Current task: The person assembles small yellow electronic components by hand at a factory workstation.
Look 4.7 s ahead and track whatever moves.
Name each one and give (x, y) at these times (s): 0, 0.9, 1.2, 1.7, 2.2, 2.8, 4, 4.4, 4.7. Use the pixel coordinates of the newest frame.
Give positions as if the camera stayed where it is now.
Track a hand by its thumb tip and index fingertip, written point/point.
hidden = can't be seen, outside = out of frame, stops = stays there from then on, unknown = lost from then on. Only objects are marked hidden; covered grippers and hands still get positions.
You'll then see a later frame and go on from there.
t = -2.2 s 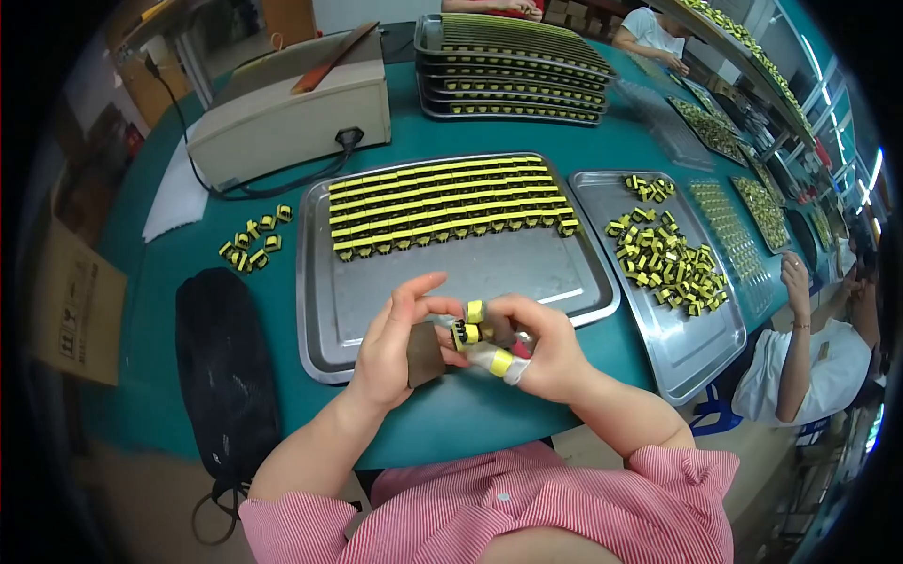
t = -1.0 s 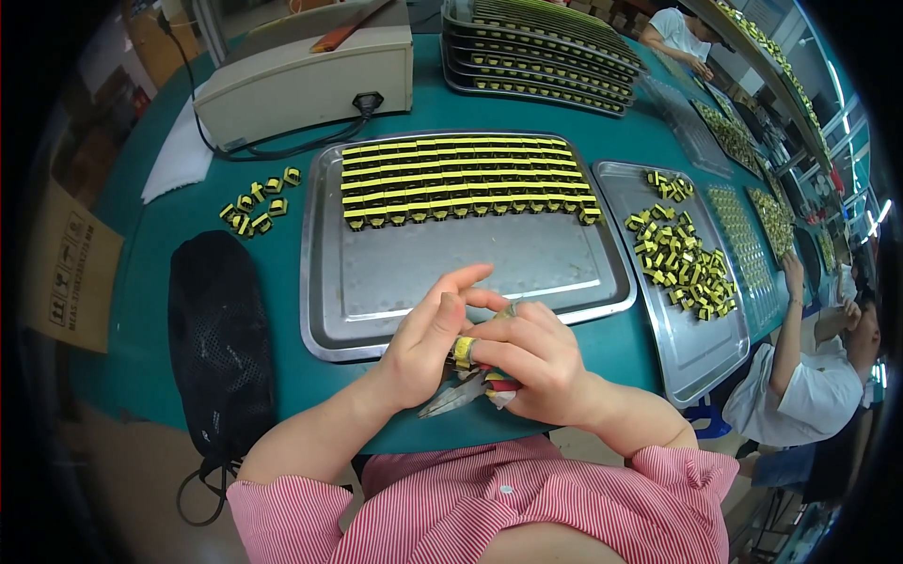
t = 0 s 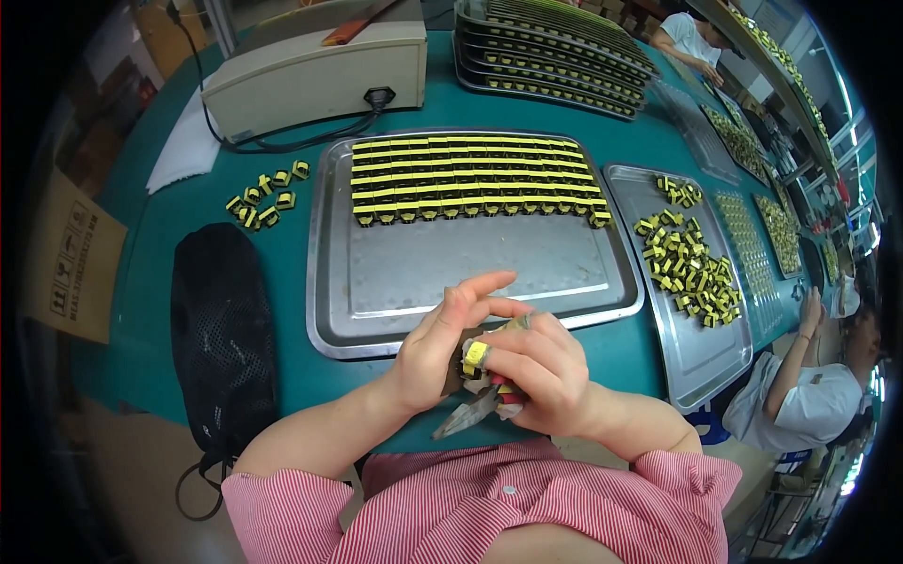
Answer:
red-handled needle-nose pliers: (487, 402) (523, 283) (634, 286) (651, 279) (640, 278) (663, 287) (520, 271) (511, 274) (511, 276)
small flat brown plate: (456, 367) (433, 341) (433, 285) hidden hidden hidden (449, 345) stops
yellow and black component: (467, 365) (465, 291) (476, 230) (559, 217) (566, 214) (582, 221) stops
yellow and black component: hidden hidden hidden hidden hidden (657, 294) (485, 286) stops
left hand: (446, 283)/(510, 277) (442, 302)/(444, 259) (470, 243)/(469, 214) (550, 222)/(556, 204) (555, 218)/(560, 204) (567, 228)/(570, 201) (468, 289)/(489, 283) (469, 292)/(490, 280) (473, 299)/(485, 275)
right hand: (499, 376)/(489, 356) (506, 309)/(490, 274) (624, 307)/(589, 262) (662, 302)/(668, 278) (653, 289)/(657, 279) (661, 316)/(679, 287) (496, 308)/(499, 272) (496, 308)/(496, 279) (497, 306)/(496, 281)

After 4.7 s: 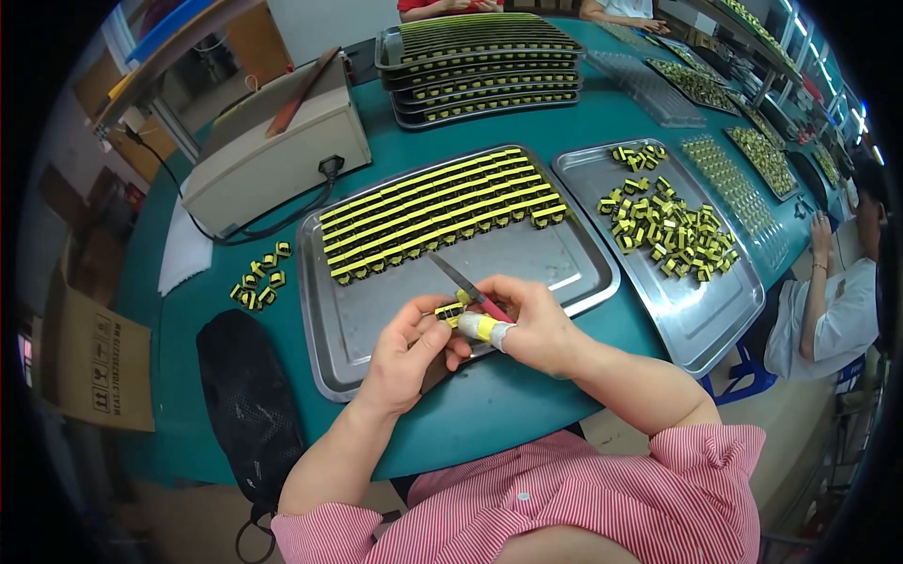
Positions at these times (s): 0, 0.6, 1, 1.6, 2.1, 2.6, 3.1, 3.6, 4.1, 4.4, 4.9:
red-handled needle-nose pliers: (476, 295) (477, 288) (483, 285) (468, 384) (464, 396) (456, 405) (457, 410) (451, 395) (500, 309) (485, 281) (615, 240)
small flat brown plate: (435, 369) (424, 348) (427, 349) (419, 364) (422, 369) (428, 381) (428, 373) (430, 369) (408, 356) (417, 335) (385, 325)
yellow and black component: (450, 314) (445, 322) (452, 324) (444, 362) (446, 363) (442, 369) (443, 372) (437, 365) (472, 321) (452, 316) (403, 266)
left hand: (443, 325)/(453, 300) (445, 335)/(445, 293) (446, 339)/(448, 289) (372, 303)/(432, 271) (382, 326)/(440, 276) (402, 322)/(453, 286) (388, 316)/(464, 289) (395, 306)/(457, 287) (408, 306)/(415, 270) (450, 338)/(445, 296) (398, 276)/(394, 255)
right hand: (468, 326)/(465, 303) (468, 327)/(449, 309) (468, 332)/(453, 308) (479, 364)/(460, 344) (483, 367)/(464, 352) (476, 376)/(455, 361) (477, 383)/(457, 364) (470, 381)/(451, 356) (476, 346)/(473, 296) (467, 313)/(452, 291) (607, 269)/(614, 238)

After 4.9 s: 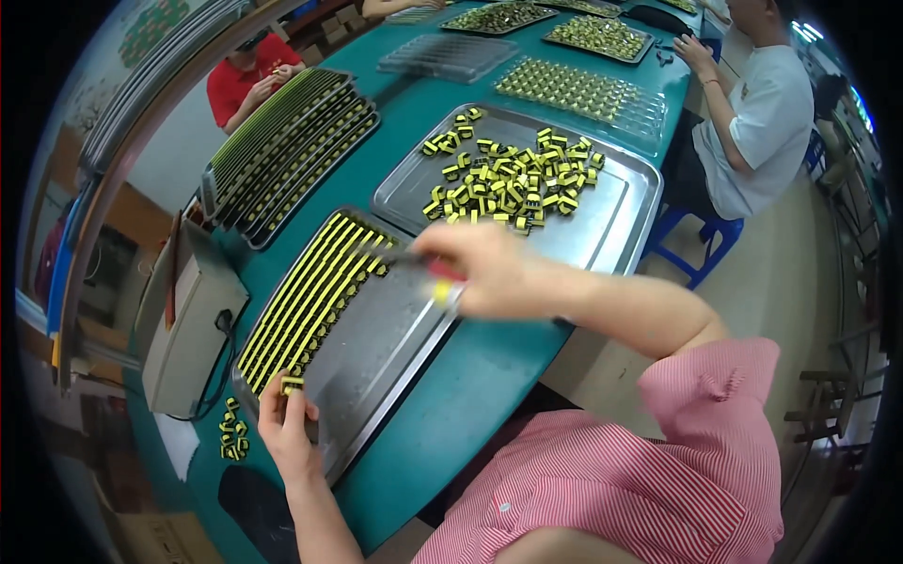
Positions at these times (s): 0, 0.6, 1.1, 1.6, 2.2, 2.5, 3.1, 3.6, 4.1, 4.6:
red-handled needle-nose pliers: (420, 261) (508, 185) (507, 182) (476, 194) (337, 376) (349, 367) (357, 363) (362, 365) (366, 376) (367, 379)
small flat brown plate: (312, 430) hidden hidden (351, 371) (329, 436) (333, 432) (342, 430) (324, 432) (312, 433) (316, 432)
yellow and black component: (292, 384) (356, 291) (363, 282) stops
yellow and black component: hidden hidden hidden (462, 232) (337, 405) (345, 401) (360, 403) (331, 403) (319, 403) (323, 403)
left hand: (296, 391)/(287, 375) (358, 298)/(345, 289) (363, 289)/(354, 281) (376, 358)/(354, 334) (355, 419)/(326, 397) (365, 411)/(340, 397) (366, 413)/(354, 393) (341, 413)/(328, 396) (333, 408)/(314, 397) (338, 410)/(316, 398)
right hand: (427, 293)/(420, 258) (533, 205)/(519, 180) (530, 202)/(521, 180) (475, 236)/(467, 224) (342, 407)/(344, 393) (356, 400)/(352, 383) (361, 393)/(355, 381) (370, 384)/(361, 355) (382, 388)/(371, 360) (384, 388)/(370, 361)

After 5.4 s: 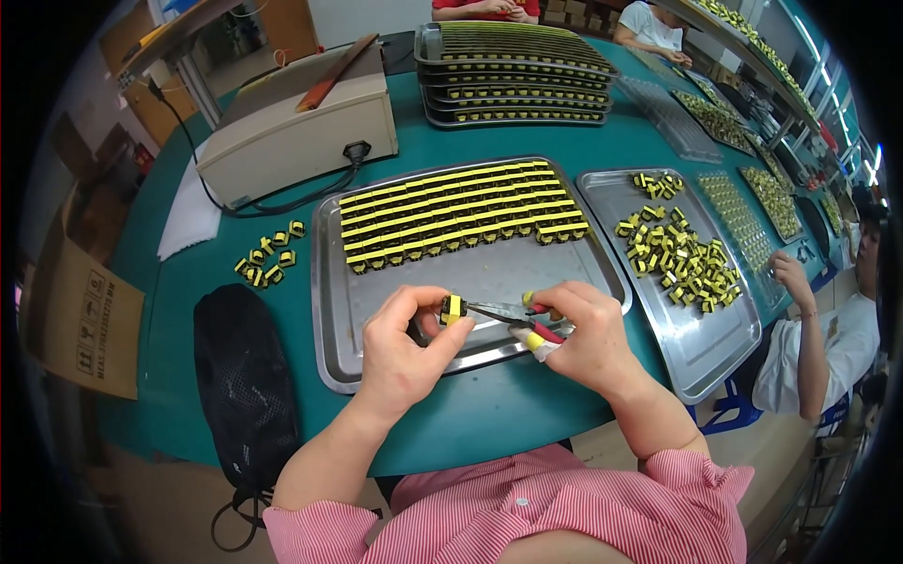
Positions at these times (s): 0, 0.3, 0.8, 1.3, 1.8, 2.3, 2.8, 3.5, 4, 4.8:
red-handled needle-nose pliers: (516, 316) (518, 313) (513, 318) (515, 319) (510, 314) (512, 314) (513, 316) (507, 314) (526, 303) (498, 379)
small flat brown plate: (416, 331) (413, 326) (415, 330) (424, 337) (416, 327) (420, 327) (421, 329) (419, 325) (427, 323) (451, 363)
yellow and black component: (453, 309) (451, 303) (453, 304) (456, 308) (451, 299) (455, 302) (456, 306) (451, 301) (463, 306) (477, 358)
left hand: (461, 323)/(445, 300) (461, 321)/(447, 297) (461, 321)/(447, 296) (465, 325)/(451, 300) (462, 316)/(452, 289) (466, 318)/(453, 291) (466, 324)/(451, 295) (463, 316)/(451, 289) (468, 325)/(464, 291) (415, 295)/(469, 276)
right hand: (526, 331)/(537, 302) (517, 332)/(532, 301) (517, 337)/(531, 308) (523, 337)/(535, 310) (513, 330)/(527, 303) (515, 331)/(532, 305) (519, 332)/(535, 308) (514, 331)/(527, 306) (505, 335)/(500, 314) (504, 368)/(495, 345)

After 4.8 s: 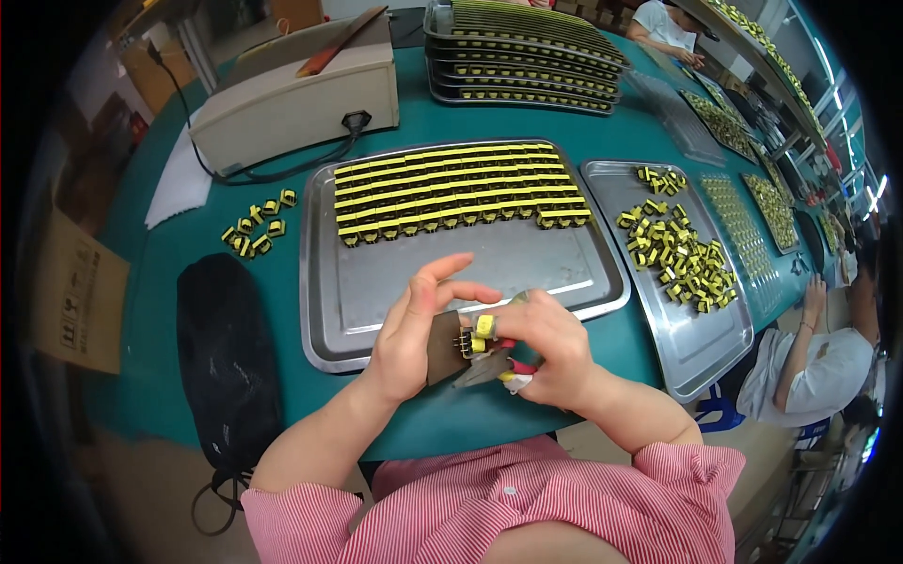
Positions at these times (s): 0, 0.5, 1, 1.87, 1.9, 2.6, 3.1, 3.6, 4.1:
red-handled needle-nose pliers: (491, 367) (486, 385) (473, 395) (469, 393) (470, 393) (469, 399) (464, 397) (512, 316) (535, 281)
small flat brown plate: (443, 347) (448, 354) (452, 365) (455, 360) (455, 360) (456, 372) (462, 351) (468, 330) (483, 316)
yellow and black component: (470, 343) (467, 351) (466, 353) (467, 357) (467, 357) (464, 361) (467, 365) (484, 323) hidden
left hand: (410, 273)/(466, 257) (427, 291)/(475, 263) (440, 292)/(487, 275) (435, 290)/(489, 280) (436, 293)/(488, 281) (447, 289)/(497, 285) (451, 293)/(492, 286) (431, 261)/(499, 294) (450, 282)/(497, 300)
right hand: (497, 355)/(491, 331) (500, 365)/(490, 344) (499, 370)/(485, 349) (495, 376)/(486, 351) (494, 376)/(486, 350) (493, 380)/(483, 354) (490, 379)/(483, 354) (488, 345)/(489, 307) (503, 317)/(493, 296)

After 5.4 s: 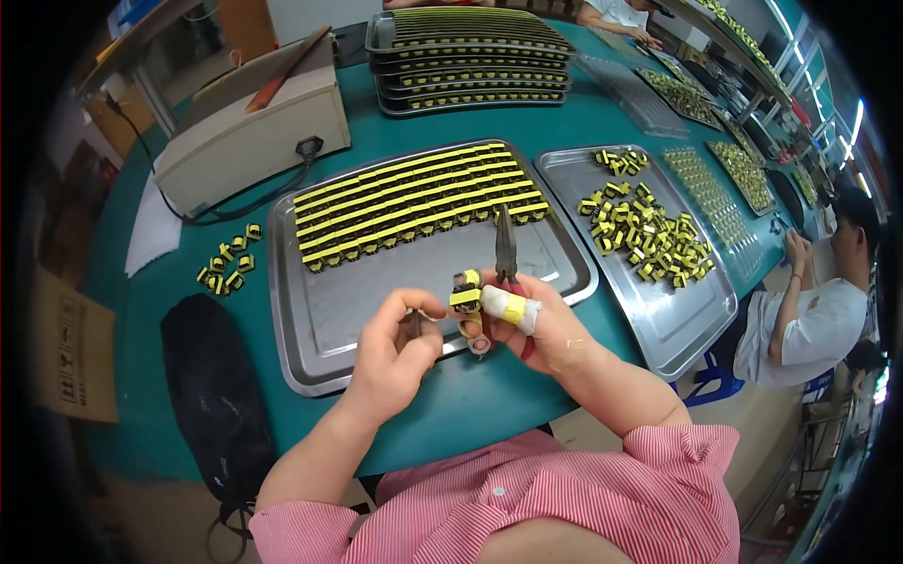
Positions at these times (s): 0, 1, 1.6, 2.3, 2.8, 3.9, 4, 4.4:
red-handled needle-nose pliers: (506, 265) (476, 306) (472, 307) (478, 307) (477, 302) (471, 306) stops
small flat brown plate: (411, 327) (367, 319) (370, 323) (378, 329) stops
yellow and black component: (466, 299) (399, 296) (405, 303) stops
left hand: (425, 341)/(443, 310) (414, 313)/(398, 282) (419, 323)/(403, 291) (426, 318)/(400, 295) (422, 312)/(403, 285) (426, 315)/(408, 286) (428, 316)/(407, 286) (431, 317)/(408, 293)
right hand: (488, 289)/(465, 281) (475, 321)/(492, 294) (479, 316)/(496, 293) (483, 316)/(500, 295) (470, 318)/(490, 290) (470, 321)/(490, 294) (470, 323)/(491, 296) (477, 318)/(490, 299)

